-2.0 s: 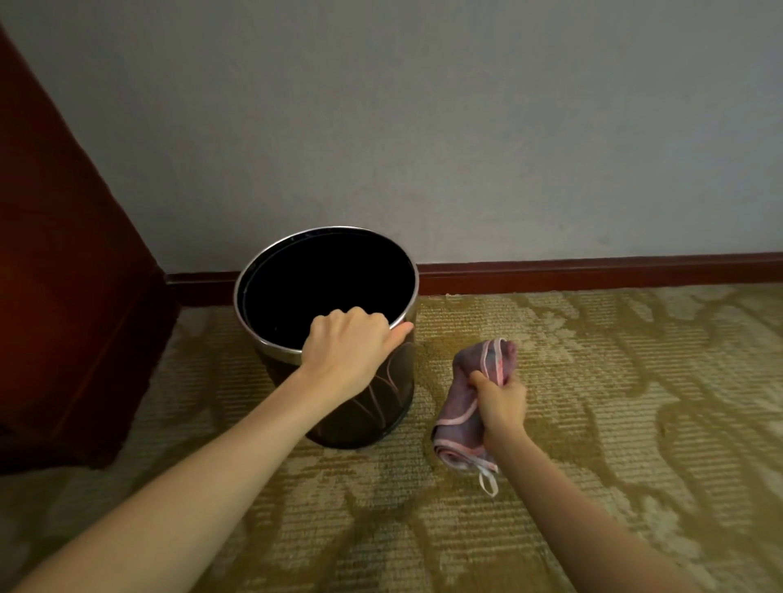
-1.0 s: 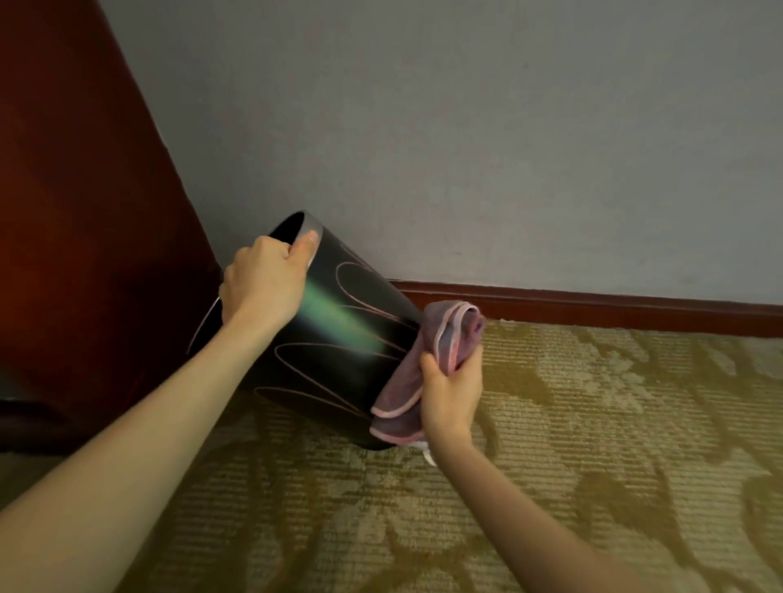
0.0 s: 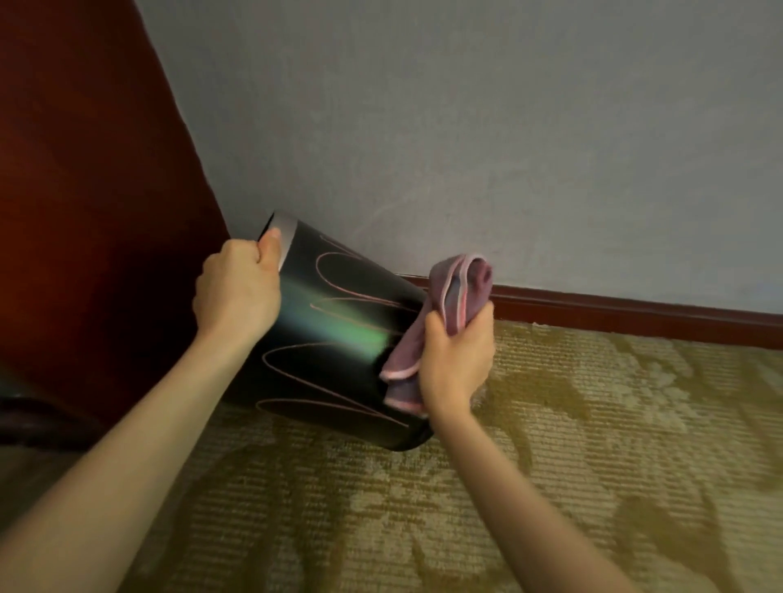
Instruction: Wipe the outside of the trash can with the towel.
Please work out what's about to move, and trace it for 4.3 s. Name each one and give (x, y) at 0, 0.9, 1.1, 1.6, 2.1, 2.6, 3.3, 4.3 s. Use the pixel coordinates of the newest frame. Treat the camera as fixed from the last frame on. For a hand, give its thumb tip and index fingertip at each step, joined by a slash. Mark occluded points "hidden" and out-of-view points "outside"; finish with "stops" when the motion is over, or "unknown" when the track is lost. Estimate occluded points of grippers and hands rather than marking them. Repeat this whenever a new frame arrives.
purple towel with pink trim: (437, 333) (415, 281) (414, 289) (393, 364) (398, 277) (415, 281) (416, 323) (378, 279)
left hand: (271, 220)/(269, 272) (264, 237)/(261, 300) (259, 231)/(259, 294) (286, 240)/(280, 304) (285, 249)/(276, 315) (311, 243)/(299, 308) (337, 243)/(323, 300) (287, 234)/(278, 295)
right hand: (431, 312)/(453, 308) (401, 254)/(421, 253) (412, 260)/(434, 262) (377, 350)/(411, 339) (377, 247)/(401, 244) (399, 254)/(412, 250) (410, 289)/(438, 296) (368, 253)/(391, 257)

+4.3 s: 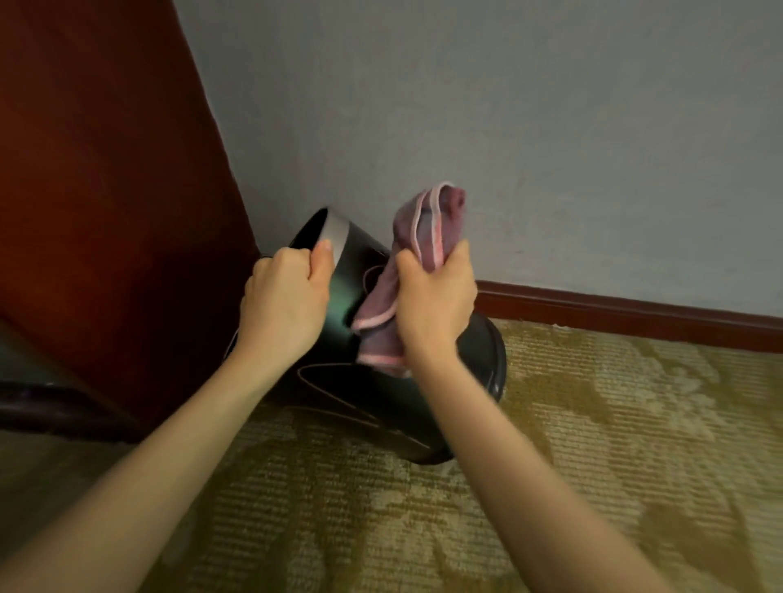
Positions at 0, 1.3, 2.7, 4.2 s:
black trash can with silver rim: (365, 345) (364, 341) (400, 358) (512, 398)
purple towel with pink trim: (411, 276) (410, 241) (474, 313) (621, 436)
left hand: (323, 230)/(313, 291) (344, 241)/(335, 298) (410, 247)/(396, 308) (488, 422)/(448, 403)
right hand: (401, 250)/(425, 255) (383, 216)/(404, 215) (475, 274)/(490, 281) (627, 407)/(632, 389)

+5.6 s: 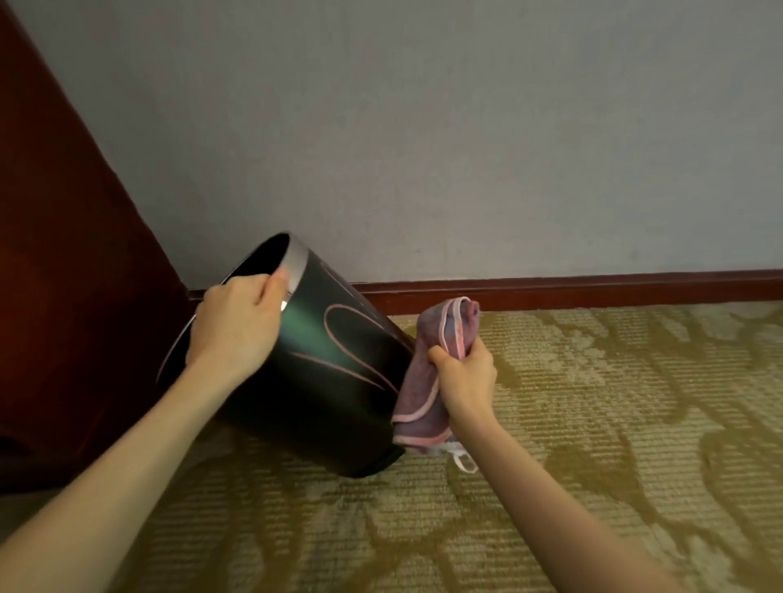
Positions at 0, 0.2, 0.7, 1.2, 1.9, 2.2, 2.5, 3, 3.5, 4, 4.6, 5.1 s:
black trash can with silver rim: (300, 361) (289, 358) (259, 351) (258, 349) (267, 346) (275, 347) (271, 351) (275, 353) (270, 356) (274, 353) (270, 352) (276, 352)
purple towel with pink trim: (434, 374) (423, 364) (376, 357) (374, 338) (377, 331) (359, 365) (378, 356) (399, 325) (374, 341) (344, 358) (361, 301) (372, 309)
left hand: (279, 262)/(268, 316) (243, 257)/(240, 305) (197, 253)/(192, 305) (209, 264)/(195, 314) (236, 250)/(220, 300) (262, 246)/(245, 291) (264, 263)/(236, 312) (260, 283)/(234, 333) (243, 264)/(223, 318) (248, 261)/(228, 310) (236, 284)/(218, 337) (262, 265)/(238, 317)
right hand: (433, 349)/(441, 336) (420, 339)/(431, 324) (366, 334)/(387, 323) (362, 311)/(382, 305) (370, 305)/(392, 302) (348, 352)/(375, 341) (368, 328)/(390, 317) (376, 298)/(404, 300) (369, 314)/(390, 318) (336, 334)/(367, 324) (335, 273)/(361, 274) (366, 274)/(383, 279)

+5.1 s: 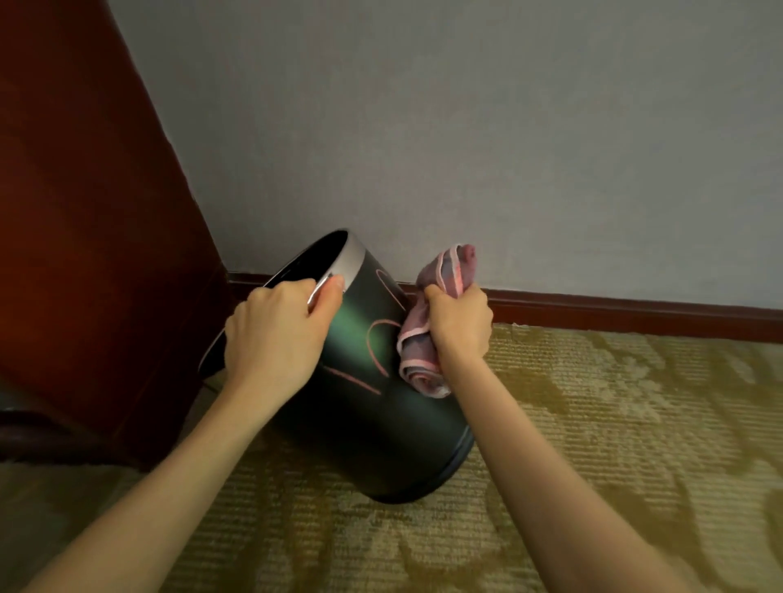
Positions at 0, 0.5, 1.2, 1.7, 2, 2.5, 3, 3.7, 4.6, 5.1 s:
purple towel with pink trim: (434, 322) (402, 382) (415, 295) (416, 296) (385, 319) (384, 315) (392, 267) (389, 278) (360, 307) (469, 350)
left hand: (337, 270)/(307, 325) (357, 265)/(324, 318) (330, 302)/(304, 355) (325, 285)/(300, 339) (327, 250)/(310, 288) (339, 250)/(325, 294) (330, 289)/(304, 340) (335, 272)/(326, 312) (296, 266)/(294, 311) (308, 274)/(309, 316)
right hand: (432, 284)/(447, 290) (387, 359)/(429, 349) (385, 271)/(411, 260) (405, 260)/(423, 267) (378, 292)/(406, 300) (381, 280)/(409, 281) (373, 241)/(386, 232) (389, 240)/(404, 249) (352, 277)/(380, 270) (458, 324)/(476, 330)

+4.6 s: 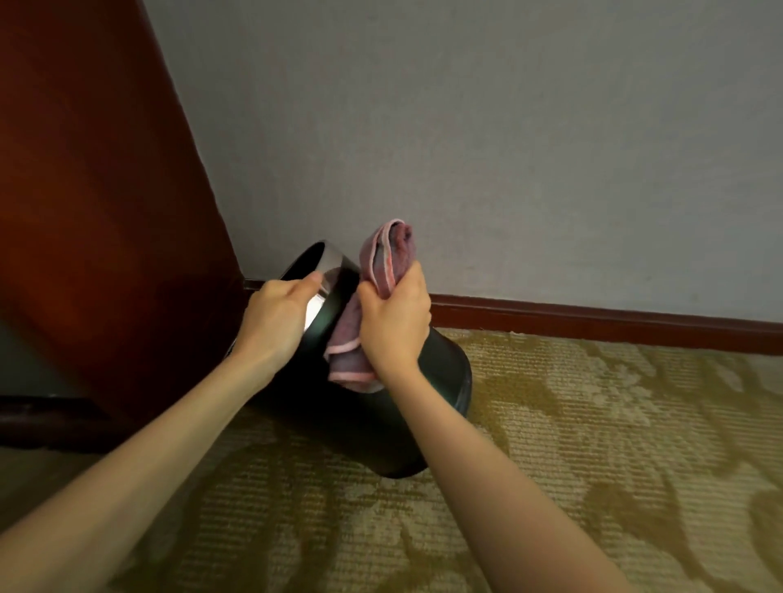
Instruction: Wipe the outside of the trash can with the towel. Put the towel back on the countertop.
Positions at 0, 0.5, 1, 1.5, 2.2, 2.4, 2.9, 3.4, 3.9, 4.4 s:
black trash can with silver rim: (349, 363) (354, 368) (341, 357) (360, 357) (363, 369) (359, 375) (354, 378) (393, 373) (424, 385) (437, 372)
purple towel with pink trim: (371, 306) (468, 351) (413, 351) (394, 356) (482, 363) (463, 343) (396, 271) (512, 327) (605, 348) (478, 320)
left hand: (317, 269)/(312, 309) (328, 275)/(325, 314) (330, 257)/(319, 284) (358, 259)/(329, 292) (363, 303)/(336, 337) (345, 320)/(317, 355) (366, 333)/(323, 374) (484, 331)/(446, 363) (550, 392)/(511, 411) (397, 271)/(426, 306)
right hand: (364, 279)/(388, 274) (457, 327)/(474, 333) (415, 326)/(455, 321) (382, 347)/(409, 324) (472, 345)/(485, 335) (445, 328)/(449, 314) (380, 263)/(376, 251) (504, 307)/(508, 301) (592, 335)/(592, 322) (456, 318)/(460, 295)

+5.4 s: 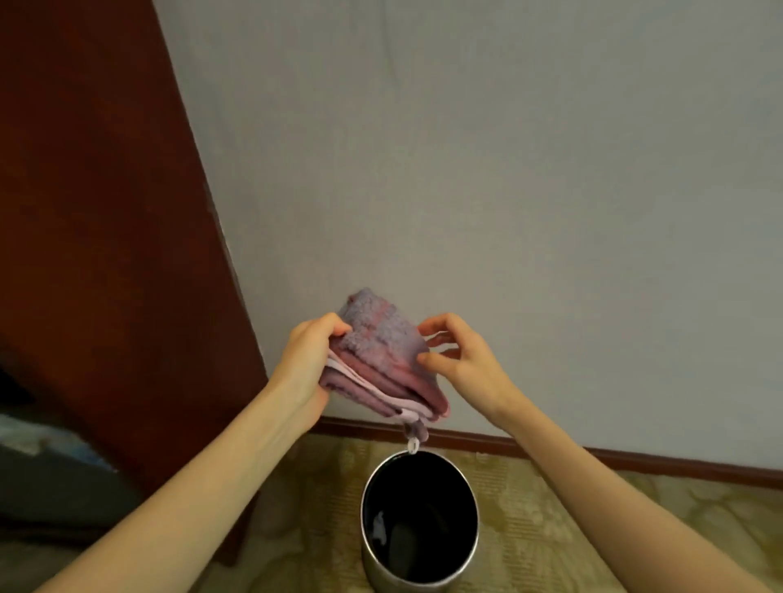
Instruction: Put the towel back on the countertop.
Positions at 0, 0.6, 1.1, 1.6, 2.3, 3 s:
purple towel with pink trim: (382, 359) outside outside outside outside outside
left hand: (349, 328)/(352, 334) outside outside outside outside outside
right hand: (415, 359)/(419, 337) outside outside outside outside outside

